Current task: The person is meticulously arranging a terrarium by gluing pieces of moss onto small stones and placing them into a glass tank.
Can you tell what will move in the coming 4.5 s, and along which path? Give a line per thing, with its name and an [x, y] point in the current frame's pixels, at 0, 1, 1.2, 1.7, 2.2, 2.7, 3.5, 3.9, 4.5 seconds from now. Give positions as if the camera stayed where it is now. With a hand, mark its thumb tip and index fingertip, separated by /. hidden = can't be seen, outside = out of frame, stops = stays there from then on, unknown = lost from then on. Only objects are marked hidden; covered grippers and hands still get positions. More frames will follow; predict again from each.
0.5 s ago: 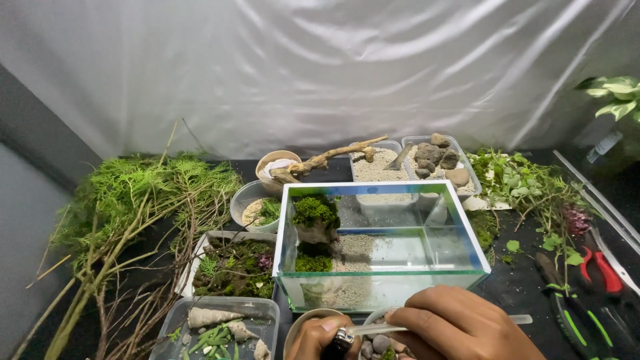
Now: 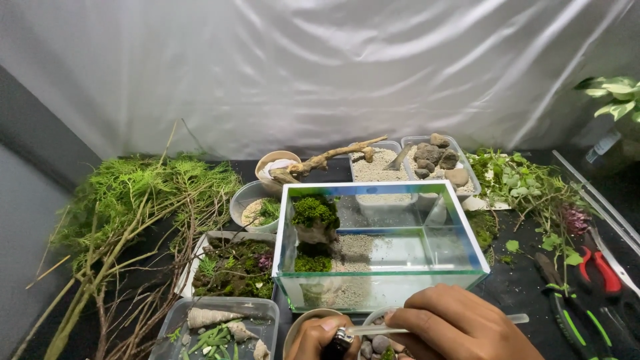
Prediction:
lighter with metal top: [339, 344] [332, 338] [338, 339] [333, 359] hidden hidden [330, 352] stops
translucent glue stick: [385, 329] [386, 324] [408, 319] [434, 334] [448, 337] [448, 337] [441, 342] [428, 359] hidden
small pebble with moss tuft: [389, 354] [389, 354] [389, 354] [389, 354] hidden hidden [373, 354] [376, 357] [380, 354]
left hand: [333, 321]/[355, 331] [327, 306]/[354, 346] [333, 337]/[345, 326] outside/[342, 340] outside/[382, 341] outside/[386, 347] outside/[386, 341] outside/[392, 343] [367, 359]/[378, 334]
right hand: [394, 340]/[387, 317] [404, 333]/[396, 314] [429, 326]/[418, 308] [447, 343]/[441, 327] [459, 346]/[453, 331] [459, 345]/[453, 330] [451, 347]/[447, 334] outside/[429, 347] [432, 354]/outside

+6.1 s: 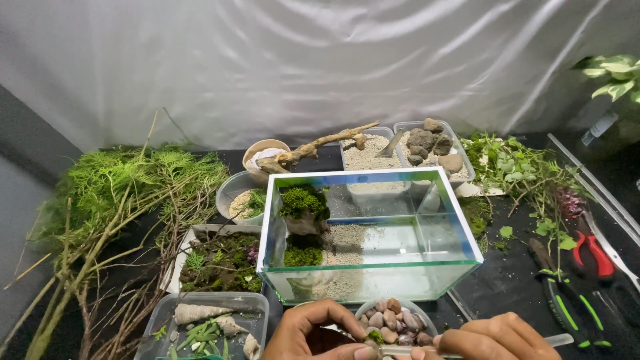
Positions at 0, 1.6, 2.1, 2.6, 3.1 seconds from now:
translucent glue stick: [425, 351] [430, 355] [431, 356] [425, 341] [379, 355]
small pebble with moss tuft: [374, 341] [380, 351] [382, 358] outside [311, 335]
left hand: [362, 345]/[364, 326] outside/[379, 332] outside/[379, 336] outside/[375, 339] [309, 357]/[306, 318]
right hand: [418, 358]/[428, 342] outside/[431, 339] outside/[439, 346] [453, 357]/[447, 342] [389, 359]/[381, 339]

